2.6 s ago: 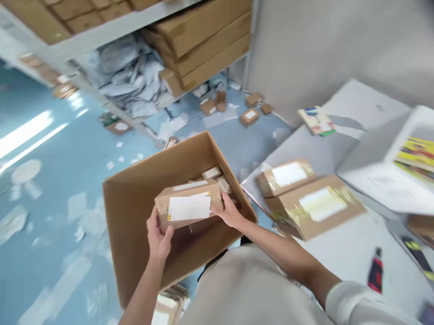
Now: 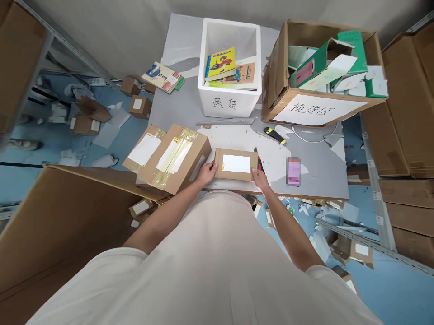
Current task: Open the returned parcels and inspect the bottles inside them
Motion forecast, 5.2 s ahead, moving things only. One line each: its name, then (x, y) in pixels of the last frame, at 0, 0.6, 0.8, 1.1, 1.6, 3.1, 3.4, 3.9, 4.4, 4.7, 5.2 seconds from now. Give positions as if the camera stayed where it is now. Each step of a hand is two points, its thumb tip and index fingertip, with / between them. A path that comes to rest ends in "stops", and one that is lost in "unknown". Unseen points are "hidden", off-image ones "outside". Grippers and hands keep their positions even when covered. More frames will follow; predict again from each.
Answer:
red and black utility knife: (259, 161) (259, 161) (259, 161) (259, 161) (259, 161) (259, 161) (259, 161) (259, 161) (258, 162) (258, 161) (236, 158)
left hand: (216, 165)/(216, 163) (217, 180)/(216, 168) (217, 176)/(215, 169) (218, 163)/(216, 166) (212, 174)/(212, 164) unknown
right hand: (252, 169)/(250, 170) (247, 181)/(250, 172) (251, 178)/(251, 174) (256, 164)/(255, 171) (257, 174)/(258, 165) (248, 187)/(250, 174) (250, 181)/(251, 175) (253, 159)/(254, 168) (257, 172)/(261, 164) (258, 171)/(260, 161) (243, 164)/(231, 155)

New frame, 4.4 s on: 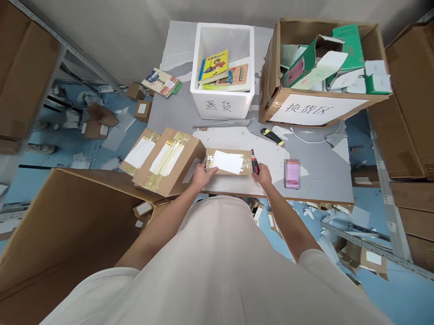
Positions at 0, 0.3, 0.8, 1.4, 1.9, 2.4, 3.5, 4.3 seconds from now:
red and black utility knife: (255, 163) (254, 163) (176, 159) (169, 153) (181, 152) (234, 155) (258, 169) (261, 189)
left hand: (216, 168)/(209, 163) (217, 170)/(203, 157) (221, 175)/(226, 170) (220, 175)/(225, 169) (219, 176)/(225, 170) (216, 174)/(225, 169) (231, 177)/(228, 150) (231, 175)/(228, 150)
right hand: (253, 174)/(257, 166) (255, 173)/(257, 163) (235, 166)/(223, 158) (238, 163)/(218, 159) (239, 167)/(220, 160) (273, 166)/(253, 163) (262, 177)/(263, 167) (263, 187)/(261, 176)

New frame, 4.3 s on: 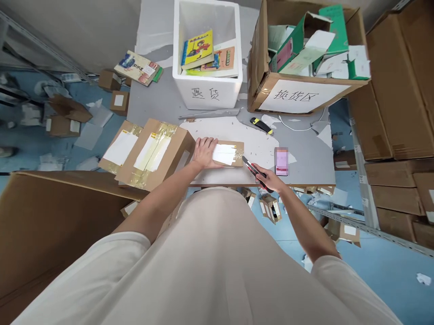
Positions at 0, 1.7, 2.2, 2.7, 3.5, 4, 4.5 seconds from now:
red and black utility knife: (256, 173) (240, 180) (254, 148) (256, 165) (257, 160) (258, 176) (250, 162)
left hand: (223, 166)/(218, 141) (216, 137)/(218, 134) (207, 163)/(199, 147) (224, 170)/(216, 144) stops
right hand: (255, 176)/(253, 165) (234, 182)/(233, 178) (251, 150)/(251, 147) (254, 166)/(254, 155) (258, 168)/(253, 155) (261, 184)/(257, 170) (241, 167)/(249, 164)

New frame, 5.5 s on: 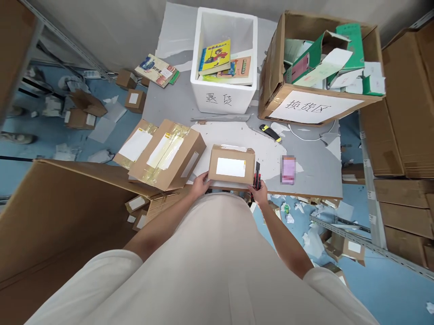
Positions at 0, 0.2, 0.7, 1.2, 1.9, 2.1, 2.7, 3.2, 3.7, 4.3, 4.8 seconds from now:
small cardboard parcel with white labels: (231, 167) (232, 164) (233, 160) (232, 165) (233, 162) (232, 163) (233, 161) (235, 161) (235, 159) stops
red and black utility knife: (257, 177) (260, 174) (260, 152) (260, 168) (230, 163) (228, 162) (277, 169) (267, 176) (267, 174) (278, 177) (251, 155)
left hand: (212, 182)/(212, 172) (212, 177)/(212, 172) (214, 153)/(211, 161) (217, 176)/(210, 161) (215, 175)/(221, 172) (215, 174)/(222, 171) (218, 173)/(222, 170) (229, 178)/(228, 150) (228, 174)/(228, 148) (231, 173)/(224, 146) (223, 173)/(222, 162)
right hand: (248, 185)/(253, 180) (251, 180)/(256, 177) (253, 155)/(258, 158) (254, 172)/(257, 171) (241, 170)/(226, 163) (236, 165)/(220, 161) (289, 178)/(272, 168) (267, 178)/(268, 167) (268, 178)/(265, 168) (274, 180)/(274, 173) (248, 154)/(251, 151)

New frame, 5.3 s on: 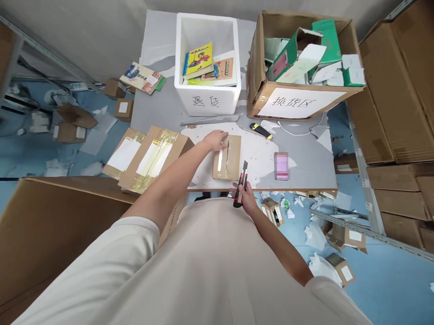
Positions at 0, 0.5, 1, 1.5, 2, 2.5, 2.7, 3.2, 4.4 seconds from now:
red and black utility knife: (241, 184) (253, 156) (256, 170) (258, 172) (263, 181) (246, 167) (245, 169) (254, 170) (250, 172)
left hand: (225, 146)/(228, 134) (214, 164)/(198, 150) (223, 175)/(214, 151) (225, 176)/(215, 150) (224, 177)/(215, 150) (210, 176)/(203, 166) (208, 175)/(203, 167) (206, 168)/(200, 162) (211, 175)/(219, 171)
right hand: (240, 183)/(240, 179) (251, 157)/(252, 156) (254, 174)/(256, 163) (258, 179)/(255, 166) (263, 190)/(261, 176) (239, 173)/(246, 169) (238, 175)/(245, 171) (253, 170)/(253, 168) (233, 139)/(236, 141)

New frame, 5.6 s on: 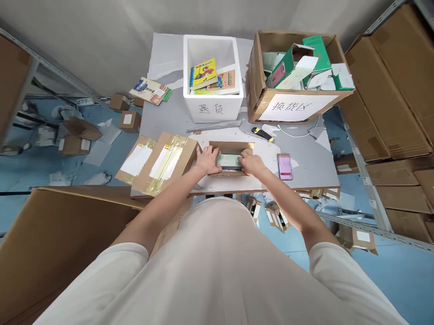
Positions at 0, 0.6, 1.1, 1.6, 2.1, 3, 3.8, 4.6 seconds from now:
small cardboard parcel with white labels: (230, 161) (230, 163) (230, 162) (231, 162) (231, 158) (231, 131) stops
pale green bottle carton: (230, 161) (230, 161) (224, 161) (232, 163) (232, 157) (235, 167) (234, 168) (247, 152)
left hand: (221, 168)/(220, 150) (213, 182)/(214, 148) (214, 181)/(213, 148) (215, 182)/(213, 148) (218, 178)/(214, 148) (232, 173)/(230, 150) (239, 176)/(233, 159) (239, 179)/(230, 156)
right hand: (242, 168)/(239, 163) (257, 175)/(255, 160) (229, 166)/(223, 162) (220, 170)/(213, 161) (233, 162)/(232, 157) (239, 176)/(237, 166) (237, 170)/(238, 166) (267, 145)/(271, 132)

